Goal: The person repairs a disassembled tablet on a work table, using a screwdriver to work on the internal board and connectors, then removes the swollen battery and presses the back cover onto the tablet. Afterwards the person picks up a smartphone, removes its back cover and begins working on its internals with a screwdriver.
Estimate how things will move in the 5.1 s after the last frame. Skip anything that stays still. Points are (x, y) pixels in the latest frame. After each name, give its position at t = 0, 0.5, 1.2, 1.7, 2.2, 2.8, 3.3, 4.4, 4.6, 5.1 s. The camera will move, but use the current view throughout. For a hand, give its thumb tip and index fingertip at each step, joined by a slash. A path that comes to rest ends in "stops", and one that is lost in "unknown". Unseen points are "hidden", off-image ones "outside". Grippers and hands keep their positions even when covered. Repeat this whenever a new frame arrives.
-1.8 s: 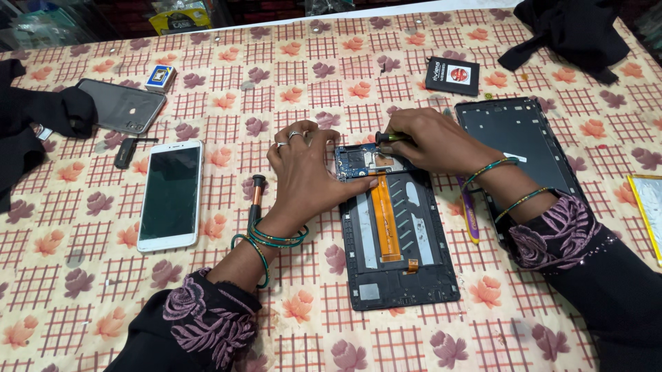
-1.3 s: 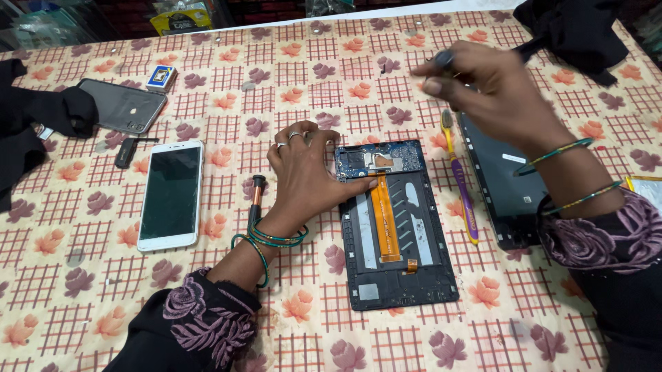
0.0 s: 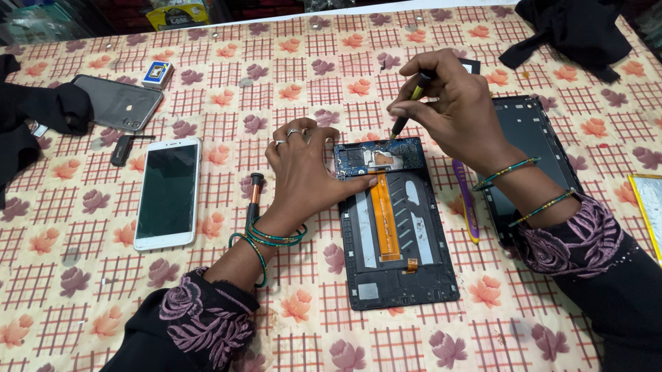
black and green screwdriver: (409, 105) (408, 105) (396, 116) (396, 114) (397, 113) (397, 115) (394, 114) (390, 117) (394, 120) (391, 112)
right hand: (397, 104)/(408, 72) (396, 104)/(408, 72) (393, 105)/(382, 74) (397, 102)/(389, 65) (397, 100)/(389, 71) (396, 99)/(388, 73) (393, 104)/(381, 80) (394, 109)/(377, 81) (388, 109)/(379, 78) (391, 115)/(371, 71)

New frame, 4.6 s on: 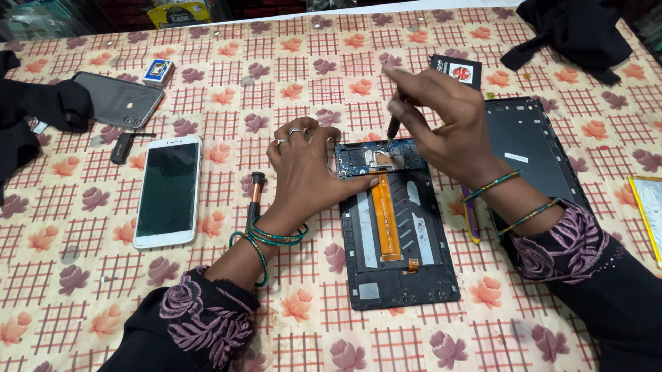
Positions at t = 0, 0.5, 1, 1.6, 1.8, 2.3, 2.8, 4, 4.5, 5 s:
left hand: (372, 185)/(333, 139) (372, 185)/(332, 138) (371, 185)/(334, 138) (372, 185)/(334, 138) (372, 184)/(334, 138) (341, 157)/(335, 143) (331, 153)/(334, 145) stops
right hand: (389, 109)/(380, 78) (392, 115)/(373, 71) (393, 115)/(377, 64) (381, 119)/(379, 69) (396, 113)/(382, 66) (386, 116)/(375, 77) (387, 116)/(377, 73) (384, 124)/(374, 82) (383, 124)/(368, 80) (386, 117)/(373, 76)

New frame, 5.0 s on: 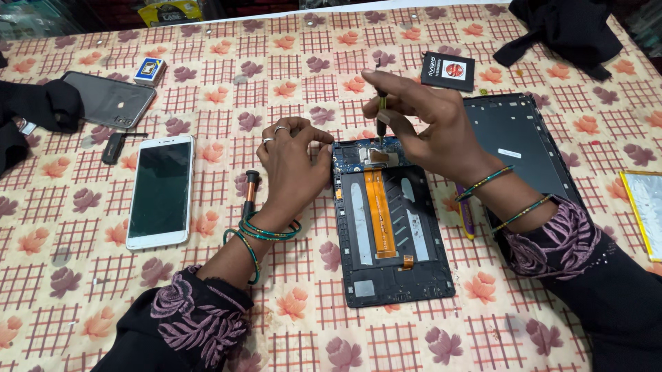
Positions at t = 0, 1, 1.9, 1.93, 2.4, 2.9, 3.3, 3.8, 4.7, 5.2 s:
black and green screwdriver: (382, 112) (388, 107) (450, 94) (446, 104) (432, 198) (431, 337) (433, 344) (436, 340) (445, 247) (463, 220)
left hand: (327, 152)/(329, 143) (327, 152)/(328, 143) (328, 150)/(327, 142) (329, 150)/(327, 142) (328, 148)/(320, 142) (293, 87)/(276, 60) (366, 332)/(381, 301) (329, 354)/(344, 316) (311, 262)/(304, 220) (331, 253)/(323, 207)
right hand: (381, 115)/(367, 74) (383, 110)/(381, 60) (433, 107)/(428, 101) (434, 117)/(428, 115) (439, 205)/(416, 173) (447, 335)/(424, 284) (436, 329)/(426, 301) (439, 323)/(426, 293) (450, 250)/(432, 216) (444, 217)/(424, 194)

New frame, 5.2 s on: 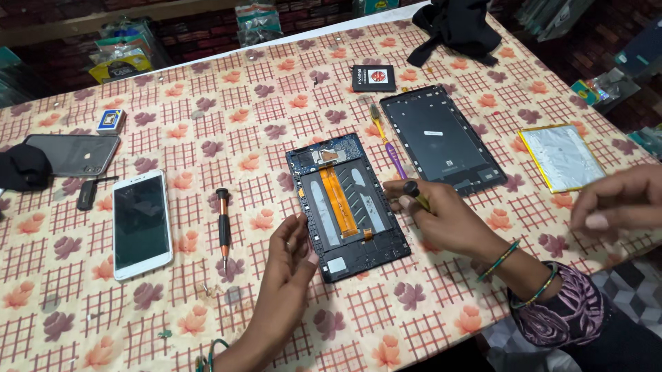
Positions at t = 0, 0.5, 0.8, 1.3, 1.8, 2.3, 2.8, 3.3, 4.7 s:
black and green screwdriver: (420, 199) (503, 140) (538, 155) (546, 143) (439, 195) (425, 209) stops
silver battery with yellow edges: (562, 157) (562, 157) (552, 143) (554, 132) (375, 225) (361, 213) (364, 164) (346, 175) (354, 202)
tablet body with circuit board: (346, 206) (343, 206) (343, 206) (343, 206) (352, 221) stops
left hand: (313, 256)/(297, 217) (307, 265)/(295, 219) (305, 266)/(294, 220) (305, 264)/(295, 220) (353, 224)/(351, 203) (327, 214)/(344, 209) (330, 206)/(308, 169) (322, 202)/(302, 161) (330, 234)/(306, 183)
right hand: (405, 201)/(384, 186) (499, 157)/(507, 160) (518, 155)/(546, 158) (552, 168)/(570, 148) (420, 200)/(419, 198) (378, 291)/(374, 217) (398, 187)/(389, 138) (378, 190)/(373, 151) (379, 194)/(364, 160)

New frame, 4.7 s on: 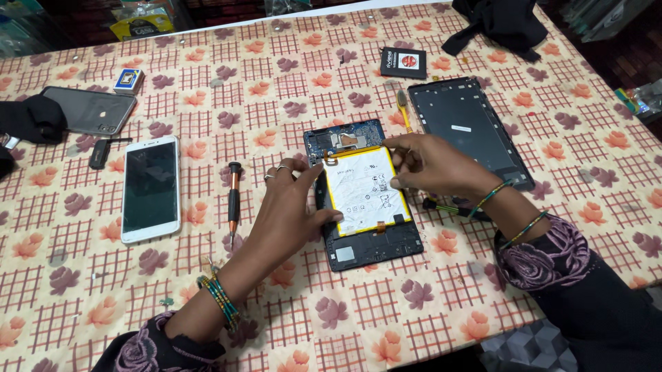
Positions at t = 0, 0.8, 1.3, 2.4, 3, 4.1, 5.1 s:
silver battery with yellow edges: (365, 191) (362, 192) (360, 192) (336, 218) hidden hidden hidden
grey Samsung tablet back cover: (469, 134) (469, 134) (469, 134) (364, 164) (359, 188) (361, 192) (374, 186)
left hand: (336, 220)/(318, 165) (340, 231)/(331, 174) (342, 230)/(340, 179) (336, 149)/(316, 119) (330, 177)/(318, 166) (359, 269)/(320, 160) (322, 146)/(329, 138)
right hand: (391, 185)/(379, 148) (392, 216)/(377, 154) (428, 162)/(446, 132) (384, 202)/(395, 138) (389, 174)/(391, 162) (397, 223)/(374, 138) (390, 102)/(384, 98)

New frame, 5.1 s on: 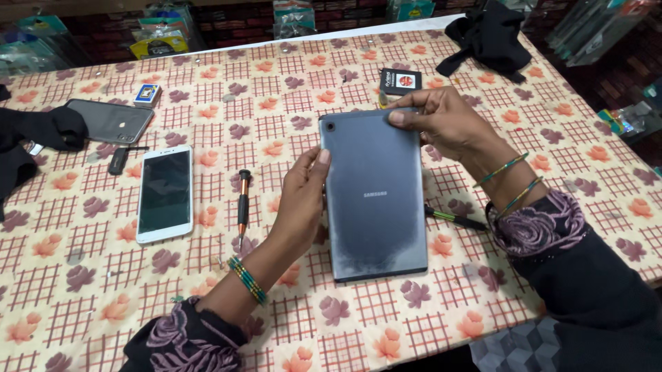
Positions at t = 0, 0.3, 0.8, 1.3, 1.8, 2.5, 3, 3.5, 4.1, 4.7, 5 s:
grey Samsung tablet back cover: (374, 194) (356, 186) (376, 203) (460, 207) hidden hidden hidden hidden hidden hidden hidden
tablet body with circuit board: (374, 198) (357, 190) (377, 208) (460, 212) hidden hidden hidden hidden hidden hidden hidden
white smartphone: (165, 194) (165, 194) (176, 187) (337, 201) (350, 213) (348, 211) (355, 196) (335, 187) (350, 193) (353, 197) (355, 197)
left hand: (326, 157)/(332, 150) (301, 154)/(326, 158) (207, 197)/(170, 161) (354, 225)/(334, 175) (359, 259)/(331, 188) (340, 232)/(321, 182) (354, 223)/(346, 169) (348, 221)/(318, 157) (352, 216)/(334, 161) (354, 187)/(343, 149) (354, 189)/(345, 152)
right hand: (389, 117)/(384, 113) (385, 187)/(381, 169) (401, 211)/(390, 198) (503, 240)/(486, 227) (525, 312)/(472, 241) (366, 267)/(329, 183) (369, 267)/(355, 155) (361, 243)/(341, 172) (359, 185)/(348, 144) (366, 165)/(349, 147) (365, 158)/(349, 149)

